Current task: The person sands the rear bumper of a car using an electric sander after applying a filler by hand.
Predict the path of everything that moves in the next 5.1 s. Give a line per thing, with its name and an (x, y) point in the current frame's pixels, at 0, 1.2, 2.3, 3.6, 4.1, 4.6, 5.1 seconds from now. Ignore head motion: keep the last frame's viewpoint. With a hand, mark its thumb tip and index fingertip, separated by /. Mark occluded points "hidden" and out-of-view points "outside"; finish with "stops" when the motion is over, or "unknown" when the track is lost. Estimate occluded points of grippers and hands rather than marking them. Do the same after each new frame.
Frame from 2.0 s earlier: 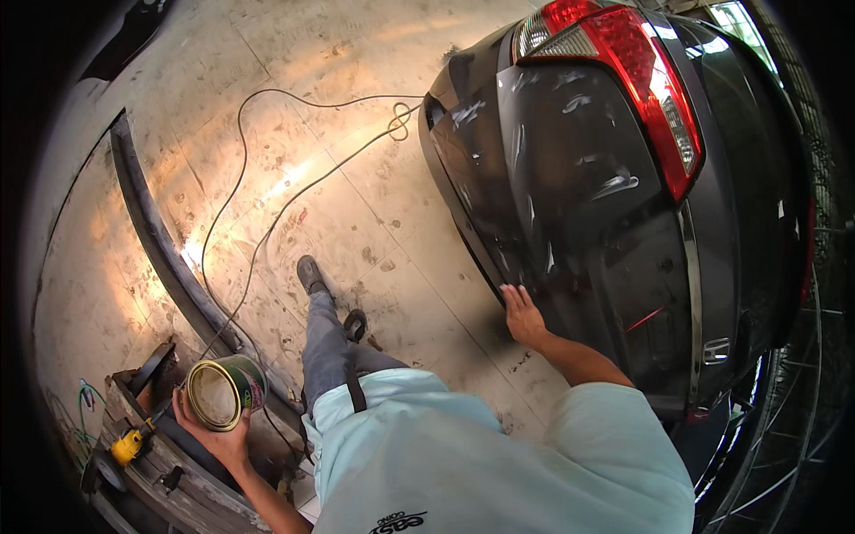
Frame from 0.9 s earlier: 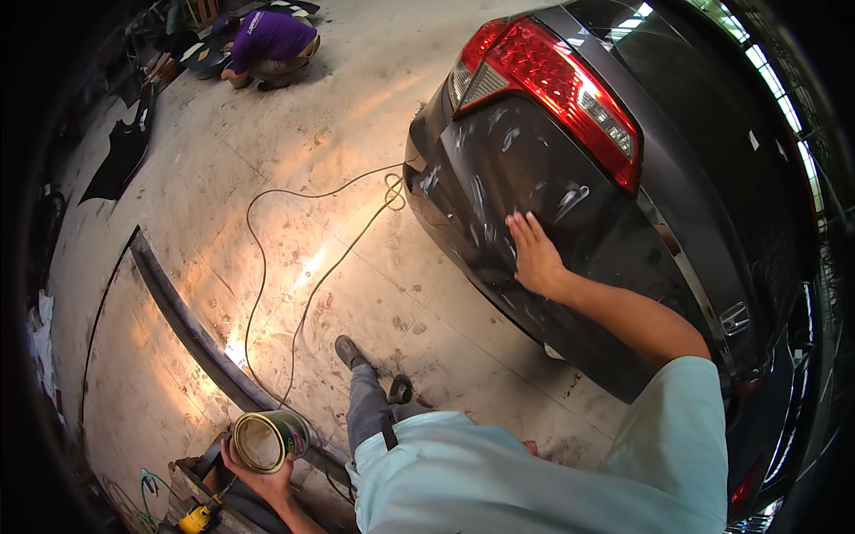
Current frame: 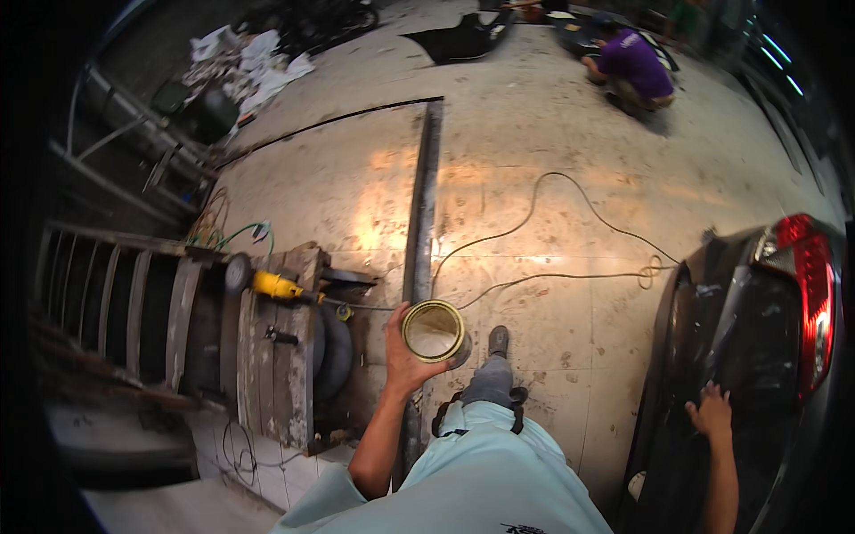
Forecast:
open green tin can of compound: (436, 334) (277, 396) hidden hidden (295, 368) (295, 368) hidden
dark gray car tailgate: (802, 414) (802, 414) (802, 414) (793, 413) (793, 424) (797, 435) (795, 427)
left hand: (451, 357)/(405, 306) (276, 394)/(261, 411) (352, 347)/(352, 349) (384, 401)/(384, 406) (377, 391)/(375, 397) (368, 401)/(363, 407) (384, 385)/(381, 390)
right hand: (688, 410)/(705, 388) (523, 300)/(495, 292) (674, 333)/(697, 311) (685, 318)/(701, 290) (665, 343)/(673, 312) (656, 385)/(662, 356) (691, 358)/(706, 325)

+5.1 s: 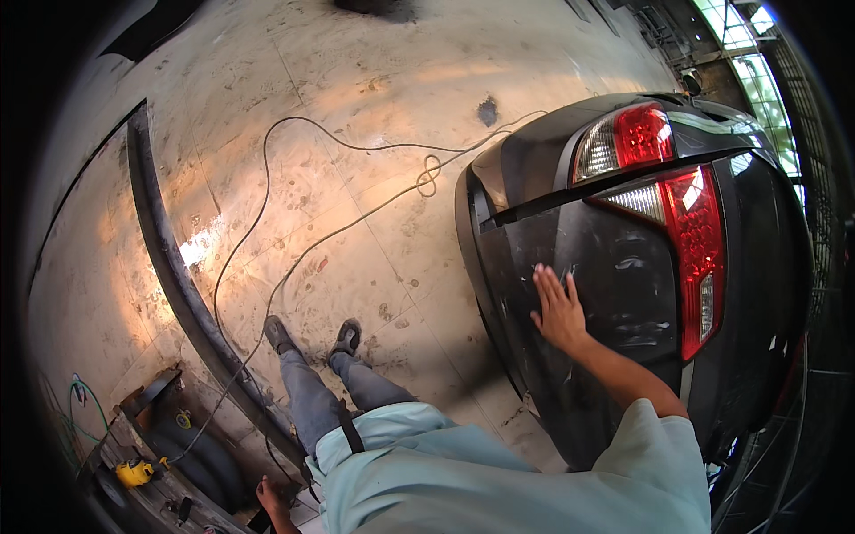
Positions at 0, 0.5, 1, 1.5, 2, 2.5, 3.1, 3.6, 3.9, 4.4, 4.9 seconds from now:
dark gray car tailgate: (684, 367) (681, 374) (680, 379) (680, 384) (674, 372) (672, 376) (663, 381) (634, 362) (622, 345) (643, 349) (653, 356)
left hand: (262, 475)/(264, 476) (243, 447)/(245, 449) (211, 402)/(209, 400) (198, 388)/(197, 385) (184, 388)/(182, 382) (186, 382)/(178, 370) (185, 340)/(172, 324) (147, 301)/(139, 290) (169, 258)/(161, 239) (193, 217)/(188, 202) (167, 214)/(160, 190)
right hand: (532, 314)/(540, 274) (535, 257)/(568, 227) (563, 251)/(583, 213) (568, 271)/(592, 236) (538, 319)/(557, 285) (540, 344)/(558, 311) (620, 335)/(661, 320) (577, 366)/(566, 387) (594, 398)/(576, 404) (568, 349)/(568, 376) (607, 300)/(632, 325)

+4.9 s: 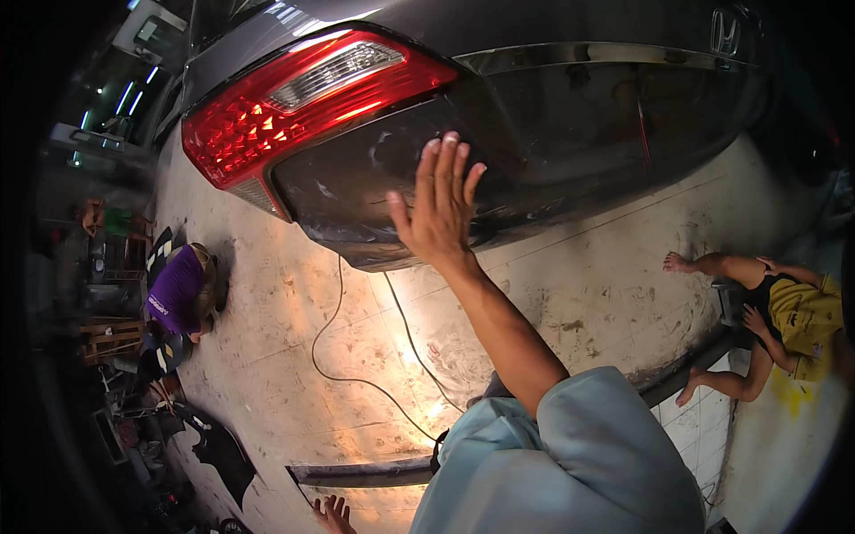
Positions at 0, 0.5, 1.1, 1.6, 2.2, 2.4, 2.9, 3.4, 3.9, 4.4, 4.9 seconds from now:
dark gray car tailgate: (514, 73) (521, 74) (505, 90) (509, 86) (510, 82) (522, 65) (508, 58) (497, 62) (494, 52) hidden hidden
left hand: (327, 501)/(318, 498) (343, 512)/(334, 508) (372, 526)/(368, 525) outside outside outside outside outside (508, 512)/(506, 510) (576, 492)/(579, 486) (530, 525)/(532, 515)
right hand: (394, 195)/(434, 144) (388, 269)/(420, 234) (551, 224)/(530, 209) (544, 240)/(518, 222) (590, 197)/(570, 195) (487, 216)/(488, 219) (543, 214)/(491, 219) (453, 236)/(432, 233) (565, 194)/(547, 195) (402, 435)/(406, 416) (484, 489)/(469, 479)

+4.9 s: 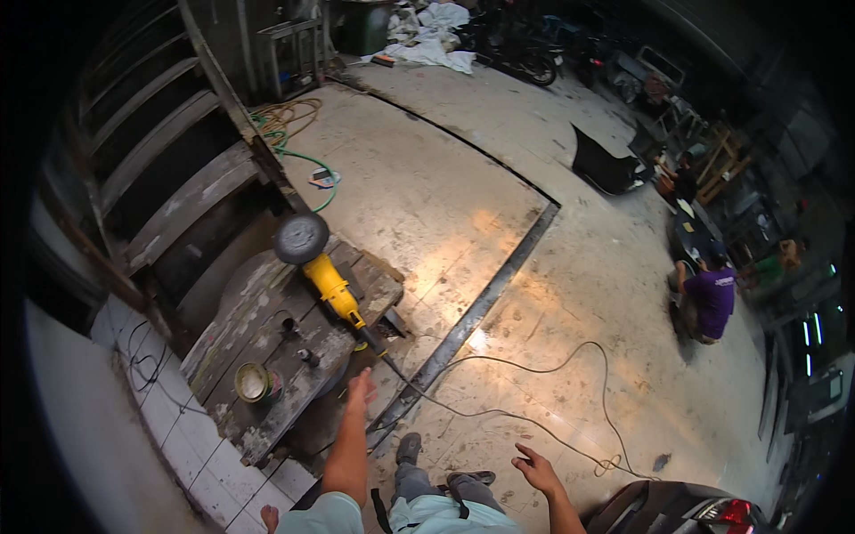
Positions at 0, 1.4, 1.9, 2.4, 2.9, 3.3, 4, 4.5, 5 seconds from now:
yellow corded electric sander: (330, 284) (343, 306) (346, 299) (456, 346) (750, 375) (760, 504) hidden hidden hidden
left hand: (367, 370)/(368, 377) (367, 358)/(359, 356) (360, 344)/(358, 345) (408, 400)/(406, 400) (581, 417)/(585, 386) (650, 513)/(666, 469) outside/(632, 521) outside outside
right hand: (517, 464)/(522, 450) outside outside (575, 424)/(584, 411) (736, 308)/(785, 299) (773, 419)/(811, 406) (702, 511)/(721, 496) outside outside

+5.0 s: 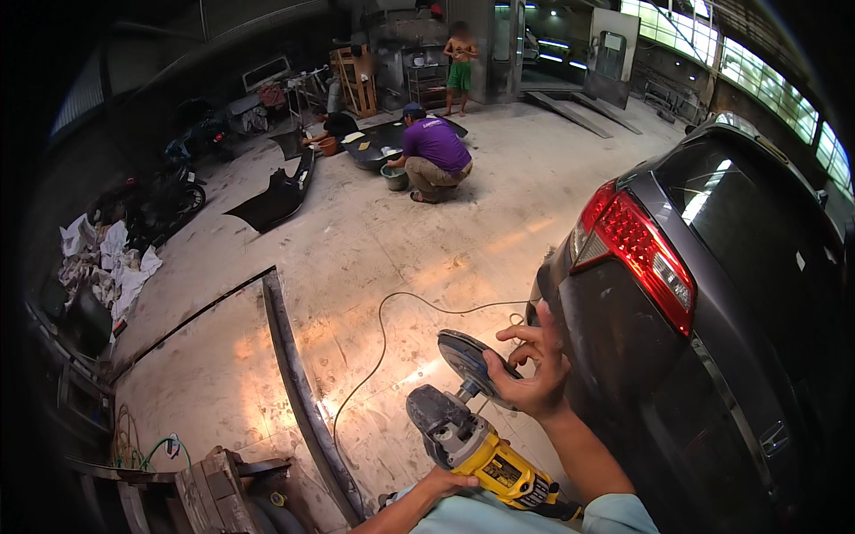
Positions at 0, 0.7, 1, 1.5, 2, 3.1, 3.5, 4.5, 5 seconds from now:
yellow corded electric sander: (486, 458) (477, 463) (481, 466) (480, 467) (480, 470) (484, 468) (482, 455) (503, 442) (501, 443)
left hand: (476, 481)/(489, 444) (461, 485)/(477, 448) (462, 487)/(478, 450) (467, 489)/(483, 452) (468, 493)/(485, 457) (471, 489)/(480, 455) (481, 474)/(464, 412) outside/(506, 521) outside/(526, 514)
right hand: (494, 359)/(534, 304) (532, 398)/(510, 397) (511, 406)/(522, 403) (496, 408)/(523, 369) (578, 401)/(549, 382) (521, 441)/(509, 425) (506, 492)/(480, 468) (529, 499)/(498, 468) (532, 498)/(502, 469)

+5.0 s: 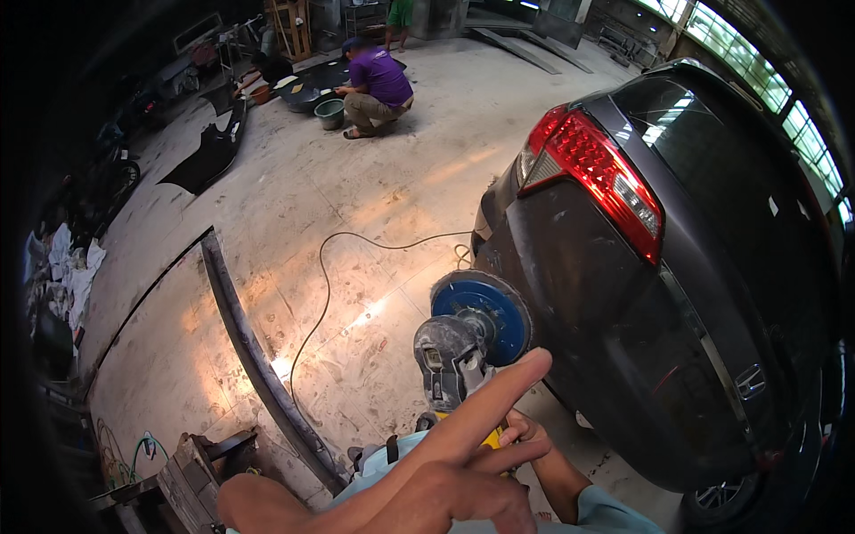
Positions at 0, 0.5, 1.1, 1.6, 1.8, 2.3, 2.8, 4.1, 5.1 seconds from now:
yellow corded electric sander: (465, 383) (475, 407) (468, 413) (463, 387) (446, 373) (440, 262) (509, 284) (552, 301) (574, 345)
left hand: outside/(531, 498) outside/(567, 505) outside/(441, 512) (442, 385)/(454, 366) (420, 359)/(443, 346) (397, 240)/(432, 245) (480, 251)/(502, 263) (523, 263)/(536, 279) (562, 316)/(557, 311)
right hand: (506, 442)/(469, 411) (511, 445)/(473, 414) (501, 441)/(462, 412) (480, 417)/(456, 396) (472, 420)/(470, 393) (502, 360)/(523, 307) (541, 384)/(564, 355) (587, 404)/(605, 379) (598, 434)/(612, 419)

